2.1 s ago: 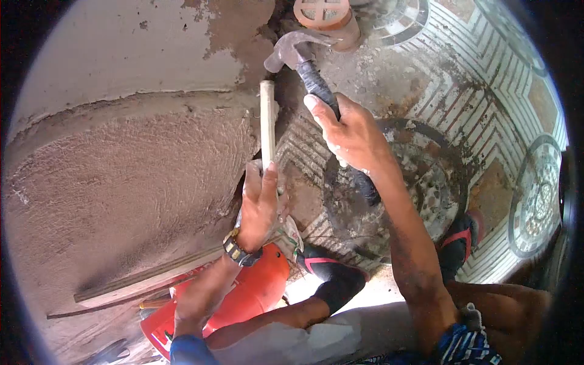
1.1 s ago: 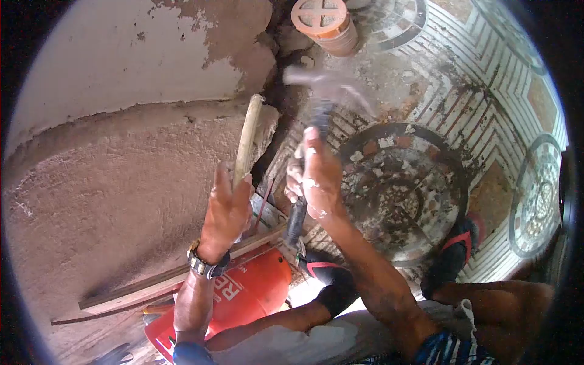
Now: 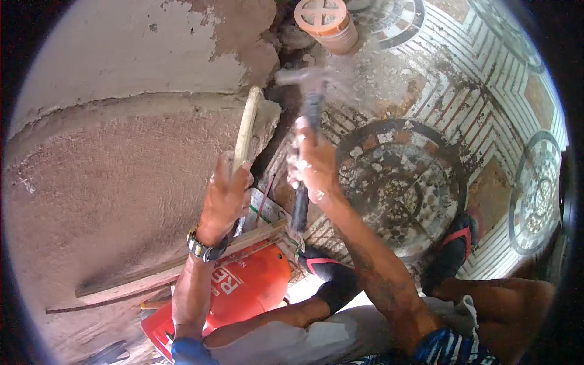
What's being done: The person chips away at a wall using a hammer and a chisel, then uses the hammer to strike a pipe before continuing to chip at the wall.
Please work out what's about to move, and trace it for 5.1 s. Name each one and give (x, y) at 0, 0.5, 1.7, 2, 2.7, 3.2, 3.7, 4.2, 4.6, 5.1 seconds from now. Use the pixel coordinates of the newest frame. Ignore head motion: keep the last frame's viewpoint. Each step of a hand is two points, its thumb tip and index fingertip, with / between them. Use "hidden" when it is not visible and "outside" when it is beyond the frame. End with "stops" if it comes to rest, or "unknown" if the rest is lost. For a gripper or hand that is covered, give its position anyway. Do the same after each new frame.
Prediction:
claw hammer with black wrapped handle: (310, 123) (334, 101) (343, 139) (327, 150) (336, 158) (339, 161) (317, 165) (306, 153) (342, 145) (344, 148)
nail chisel with cream pipe handle: (243, 141) (241, 140) (274, 151) (261, 159) (261, 152) (258, 152) (260, 151) (260, 148) (266, 148) (284, 155)
left hand: (246, 169)/(240, 167) (246, 165)/(243, 166) (275, 171)/(261, 152) (262, 174)/(249, 159) (259, 168)/(253, 157) (256, 167)/(250, 156) (258, 168)/(250, 154) (258, 164)/(250, 155) (265, 168)/(251, 158) (274, 178)/(266, 162)
right hand: (301, 122)/(300, 147) (325, 96)/(314, 128) (339, 131)/(338, 152) (323, 140)/(326, 163) (333, 143)/(326, 161) (326, 150)/(316, 165) (313, 151)/(309, 165) (296, 153)/(298, 162) (330, 140)/(328, 153) (333, 140)/(331, 156)

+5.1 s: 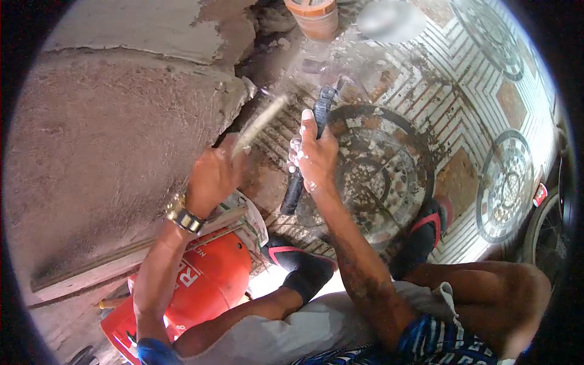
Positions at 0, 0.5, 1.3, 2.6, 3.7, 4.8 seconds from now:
claw hammer with black wrapped handle: (317, 123) (325, 121) (340, 114) (354, 117) (312, 104) (297, 122)
nail chisel with cream pipe handle: (252, 130) (242, 110) (277, 87) (276, 87) (291, 141) (279, 163)
left hand: (239, 154)/(232, 137) (239, 136)/(226, 126) (257, 95)/(258, 84) (260, 96)/(258, 89) (282, 145)/(281, 127) (268, 176)/(265, 167)
right hand: (306, 114)/(303, 131) (316, 109)/(313, 128) (333, 98)/(327, 119) (354, 96)/(345, 118) (299, 108)/(311, 118) (285, 119)/(303, 127)

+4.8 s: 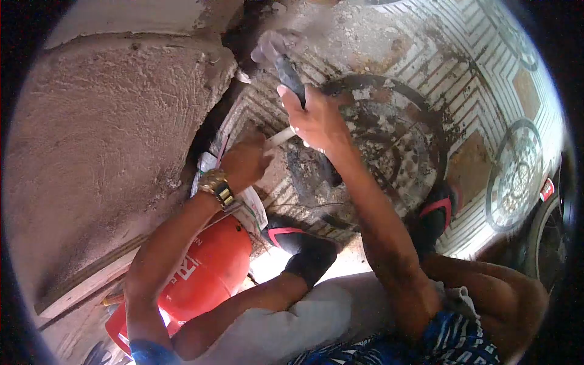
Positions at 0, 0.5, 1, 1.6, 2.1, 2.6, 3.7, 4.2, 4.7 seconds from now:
claw hammer with black wrapped handle: (297, 94) (317, 84) (272, 126) (344, 68) (355, 91) (335, 88) (287, 111) (293, 116) (305, 121)
nail chisel with cream pipe handle: (276, 140) (264, 126) (251, 153) (254, 146) (259, 119) (251, 106) (218, 113) (213, 108) (215, 104)
left hand: (264, 156)/(261, 145) (255, 147)/(241, 137) (250, 172)/(239, 167) (245, 182)/(244, 166) (257, 152)/(240, 139) (247, 141)/(230, 127) (221, 135)/(209, 124) (213, 130)/(203, 115) (212, 131)/(202, 122)
right hand: (281, 91)/(303, 99) (304, 74)/(305, 97) (247, 109)/(259, 130) (340, 40)/(332, 61) (344, 71)/(341, 91) (323, 78)/(326, 96) (269, 106)/(274, 114) (279, 100)/(281, 116) (293, 105)/(281, 125)

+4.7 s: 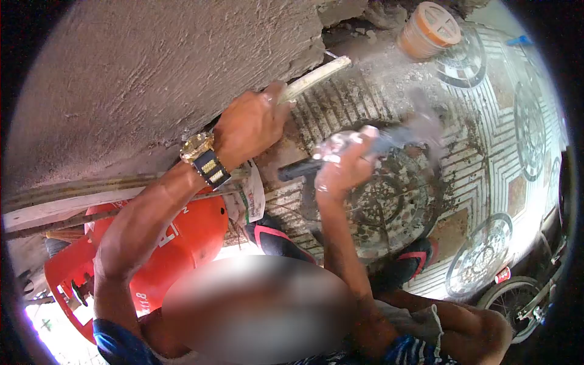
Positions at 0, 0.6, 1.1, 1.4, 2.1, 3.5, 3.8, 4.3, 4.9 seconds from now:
claw hammer with black wrapped handle: (374, 146) (369, 142) (361, 130) (373, 139) (392, 135) (381, 150) (382, 150) (389, 133) (412, 87)
nail chisel with cream pipe handle: (302, 85) (306, 84) (311, 81) (311, 85) (316, 80) (311, 77) (312, 78) (311, 76) (313, 65)
left hand: (285, 106)/(276, 92) (286, 107)/(278, 84) (298, 102)/(285, 79) (292, 107)/(289, 86) (300, 103)/(292, 80) (298, 94)/(284, 74) (299, 95)/(287, 79) (300, 93)/(287, 71) (305, 88)/(293, 82)
right hand: (373, 129)/(350, 138) (377, 125)/(357, 137) (362, 112)/(343, 126) (372, 122)/(354, 134) (393, 119)/(375, 134) (381, 134)/(358, 140) (385, 133)/(363, 138) (389, 118)/(374, 129) (402, 78)/(385, 96)

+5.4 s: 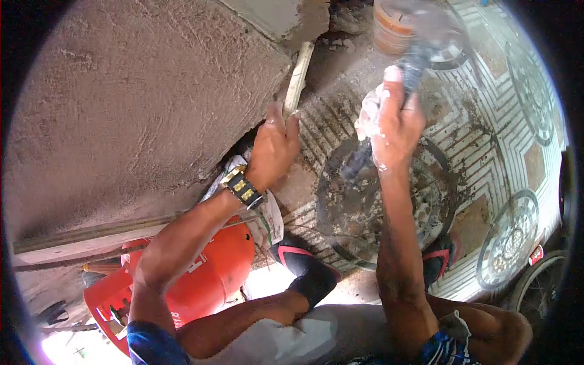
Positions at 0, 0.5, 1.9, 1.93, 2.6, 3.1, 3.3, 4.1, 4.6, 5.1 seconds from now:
claw hammer with black wrapped handle: (401, 91) (378, 76) (373, 106) (374, 104) (355, 101) (391, 96) (400, 92) (381, 78) (413, 79) (412, 86)
left hand: (296, 117)/(286, 115) (294, 113)/(289, 113) (288, 122)/(278, 106) (287, 124)/(276, 108) (291, 124)/(278, 119) (294, 122)/(283, 118) (291, 121)/(280, 122) (299, 118)/(291, 124) (291, 119)/(281, 121) (298, 115)/(290, 123)
right hand: (389, 72)/(378, 90) (355, 65)/(353, 75) (361, 96)/(360, 116) (361, 94)/(360, 114) (339, 95)/(341, 108) (375, 86)/(370, 110) (378, 78)/(376, 94) (360, 72)/(358, 90) (391, 65)/(384, 84) (395, 70)/(381, 84)

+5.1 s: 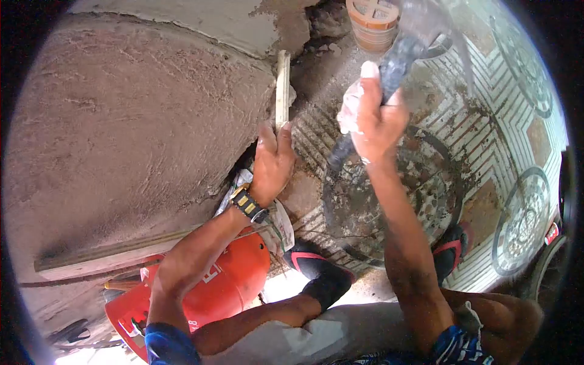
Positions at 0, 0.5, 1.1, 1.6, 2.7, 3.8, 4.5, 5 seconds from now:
claw hammer with black wrapped handle: (385, 82) (371, 91) (335, 96) (354, 78) (337, 113) (360, 102) (363, 102) (362, 108)
nail chisel with cream pipe handle: (282, 100) (298, 108) (285, 101) (285, 99) (293, 117) (281, 108) (280, 119) (287, 111)
left hand: (288, 126)/(284, 135) (302, 136)/(289, 138) (290, 125)/(288, 134) (293, 120)/(296, 126) (290, 135)/(282, 136) (283, 146)/(276, 133) (283, 146)/(271, 141) (290, 140)/(280, 142)
right hand: (365, 70)/(356, 85) (354, 85)/(358, 106) (325, 92)/(339, 103) (331, 78)/(336, 92) (326, 113)/(338, 119) (347, 99)/(343, 110) (347, 101)/(353, 120) (345, 107)/(351, 123)

